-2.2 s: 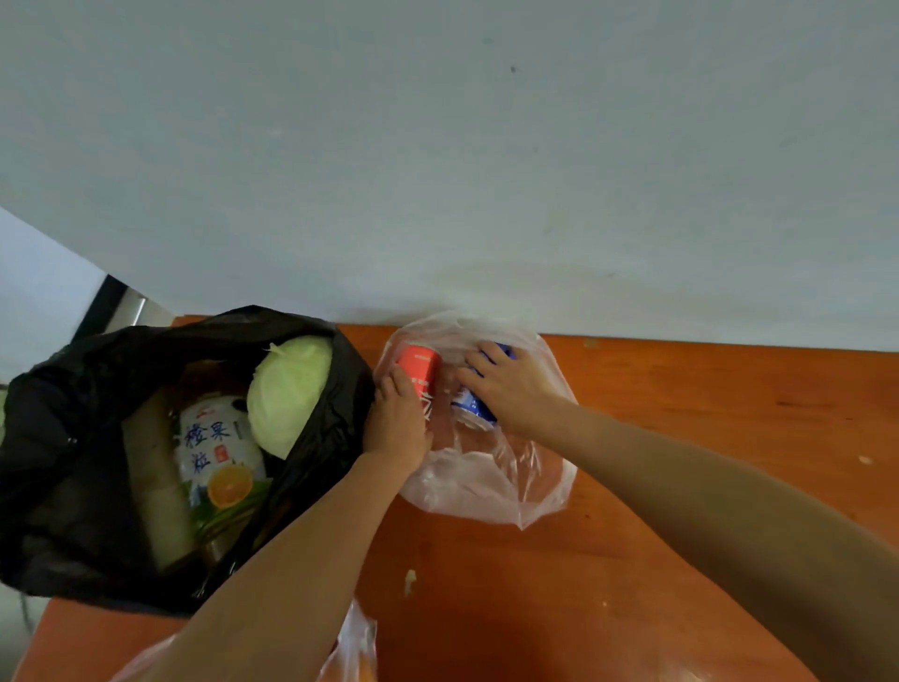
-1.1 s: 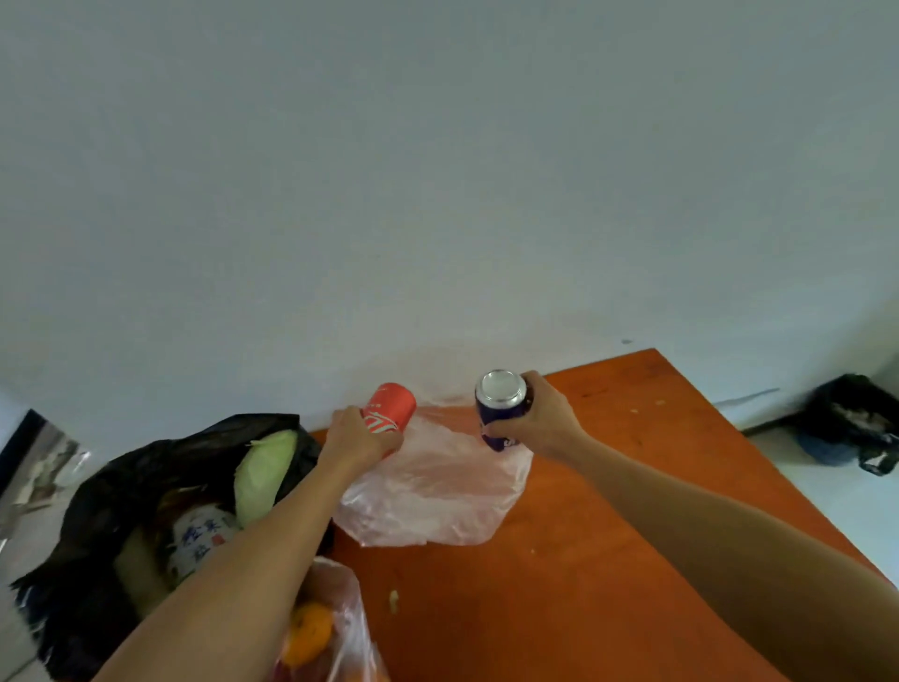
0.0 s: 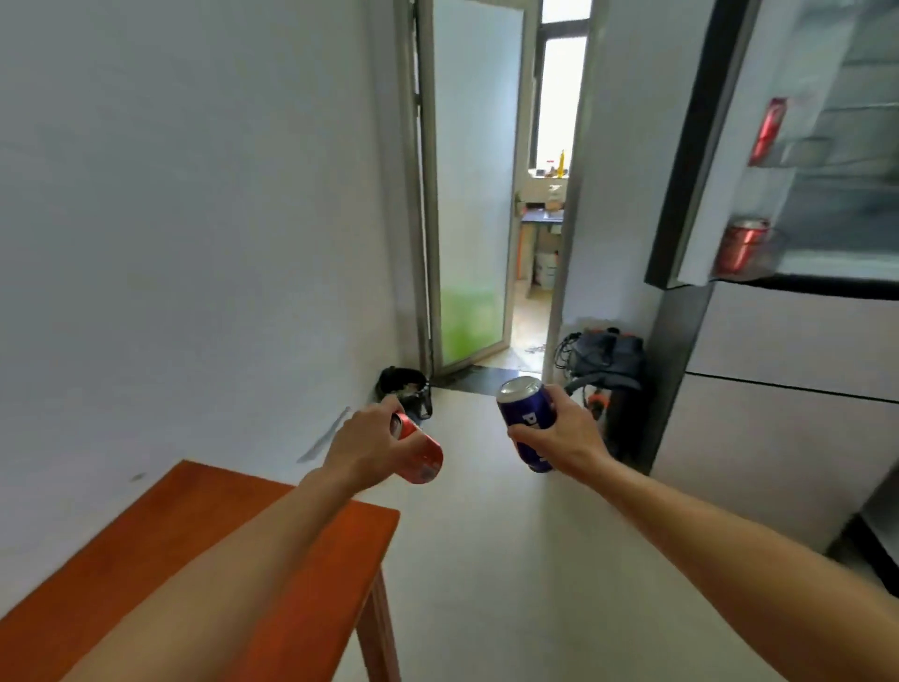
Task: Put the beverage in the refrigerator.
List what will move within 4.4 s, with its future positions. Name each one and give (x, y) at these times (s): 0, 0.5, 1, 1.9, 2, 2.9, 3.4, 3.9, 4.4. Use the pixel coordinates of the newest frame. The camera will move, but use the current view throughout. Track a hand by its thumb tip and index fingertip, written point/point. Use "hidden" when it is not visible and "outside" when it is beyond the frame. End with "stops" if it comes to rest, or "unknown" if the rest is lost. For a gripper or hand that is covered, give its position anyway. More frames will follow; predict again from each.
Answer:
red Coca-Cola can: (414, 449) (683, 379) (881, 338) outside outside outside outside outside hidden
blue Pepsi can: (530, 422) (822, 381) outside outside outside outside outside outside hidden
left hand: (428, 432)/(406, 420) (711, 363)/(689, 352) outside/(892, 307) outside outside outside outside outside (740, 379)/(717, 380)
right hand: (509, 430)/(529, 396) (799, 382)/(833, 356) outside outside outside outside outside outside (769, 338)/(753, 331)

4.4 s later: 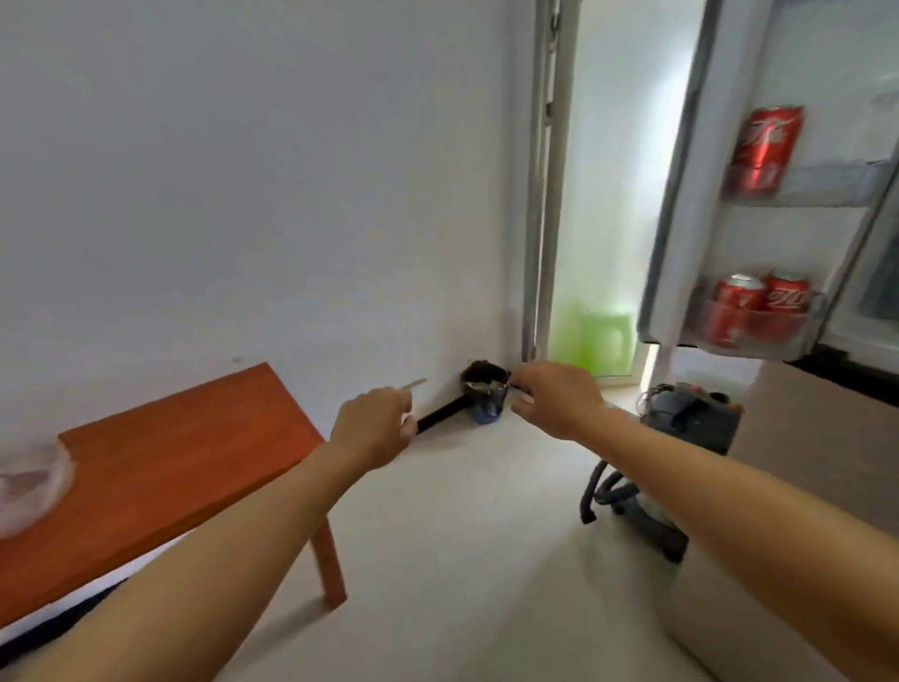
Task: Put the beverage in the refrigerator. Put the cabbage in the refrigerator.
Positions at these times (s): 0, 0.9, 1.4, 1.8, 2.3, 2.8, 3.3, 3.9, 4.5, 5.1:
left hand: (415, 410)/(409, 405) outside outside outside outside outside outside outside outside outside
right hand: (511, 394)/(516, 384) outside outside outside outside outside outside outside outside outside

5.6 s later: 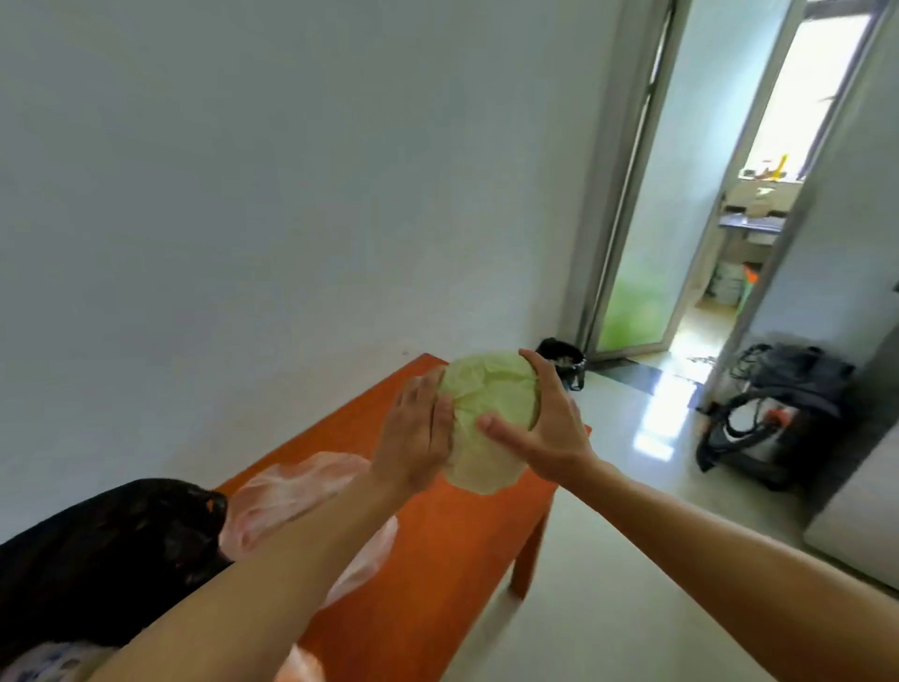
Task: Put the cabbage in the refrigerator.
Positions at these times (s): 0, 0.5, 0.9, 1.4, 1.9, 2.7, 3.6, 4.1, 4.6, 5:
green cabbage: (486, 420) outside outside outside outside outside outside outside outside outside
left hand: (448, 393)/(450, 371) (877, 403)/(873, 390) outside outside outside outside outside outside outside outside
right hand: (480, 418)/(520, 348) outside outside outside outside outside outside outside outside outside

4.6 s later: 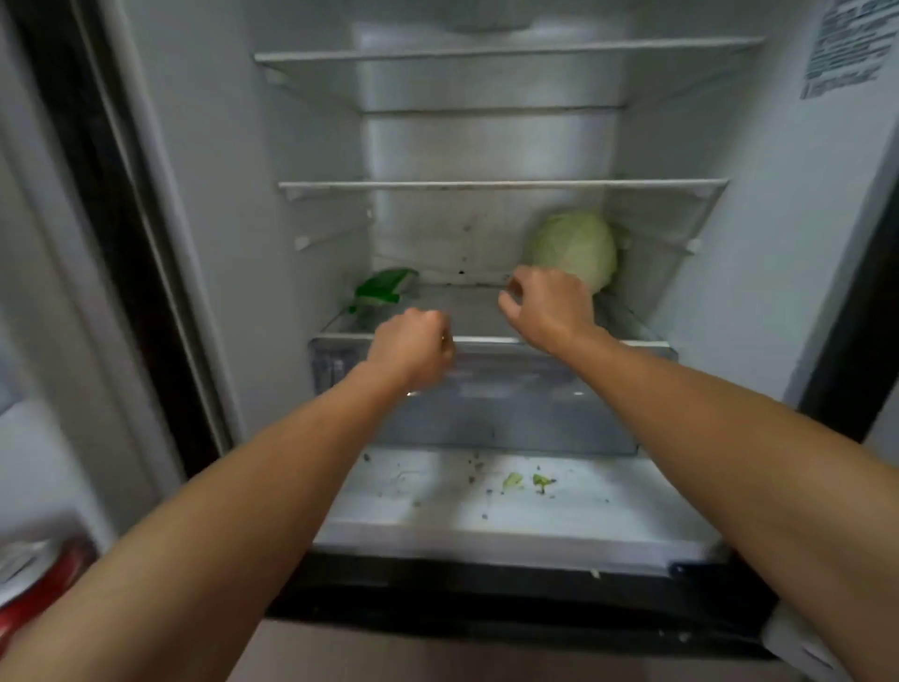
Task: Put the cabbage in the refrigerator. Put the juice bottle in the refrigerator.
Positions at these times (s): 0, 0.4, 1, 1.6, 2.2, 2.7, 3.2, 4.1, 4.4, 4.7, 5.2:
left hand: (444, 339)/(442, 337) (242, 593)/(236, 586) unknown
right hand: (504, 292)/(515, 292) (320, 476)/(329, 460) unknown

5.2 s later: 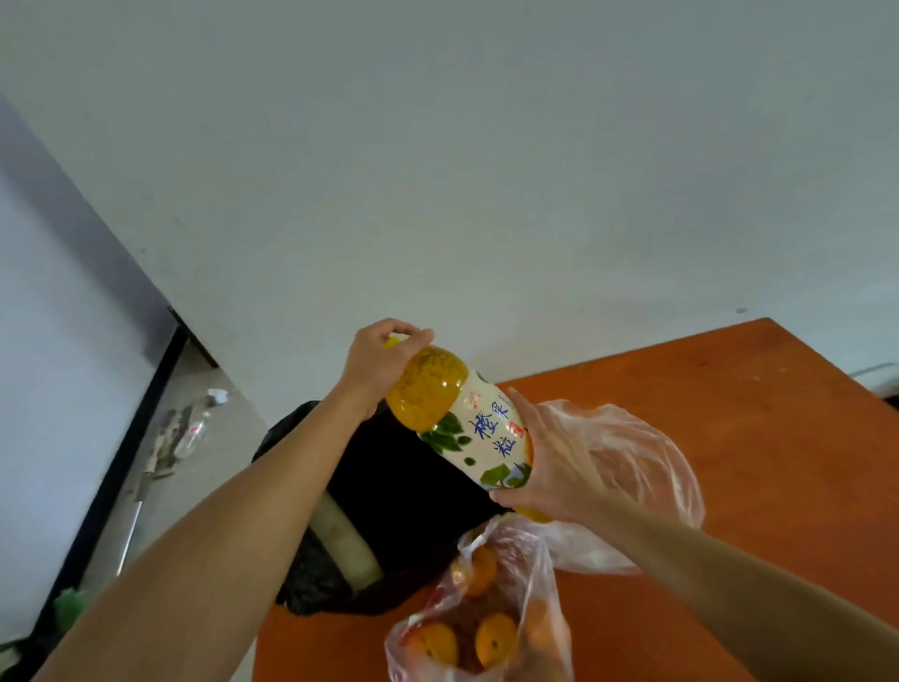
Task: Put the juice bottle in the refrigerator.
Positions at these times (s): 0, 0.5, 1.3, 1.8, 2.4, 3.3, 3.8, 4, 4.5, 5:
orange juice bottle: (468, 425) (493, 456) outside hidden hidden hidden hidden hidden hidden hidden
left hand: (437, 328)/(427, 333) (472, 323)/(475, 307) unknown
right hand: (485, 496)/(510, 387) (488, 534)/(548, 430) outside unknown

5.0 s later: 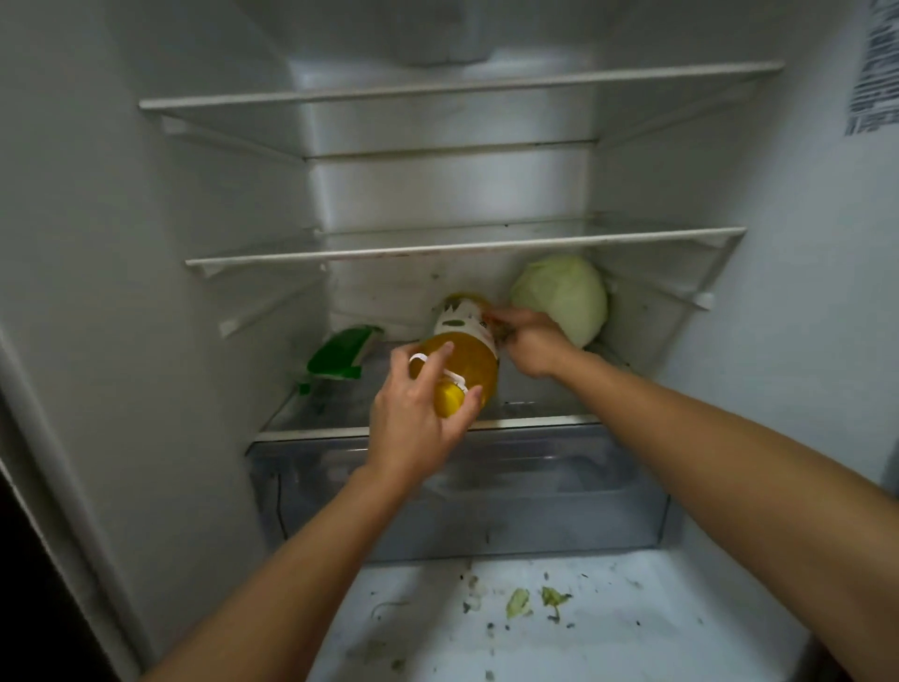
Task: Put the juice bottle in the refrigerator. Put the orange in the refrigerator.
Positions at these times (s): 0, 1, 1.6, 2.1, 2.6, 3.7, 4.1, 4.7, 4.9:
clear plastic refrigerator drawer: (471, 492) (471, 492) (464, 522) (470, 665) outside hidden hidden hidden hidden
left hand: (478, 386)/(450, 348) (446, 452)/(419, 400) (370, 509)/(393, 457) (388, 624)/(372, 555) outside/(378, 624) unknown
right hand: (502, 343)/(482, 315) (491, 422)/(499, 406) (557, 454)/(545, 459) (610, 569)/(585, 566) (650, 649)/(614, 631) unknown

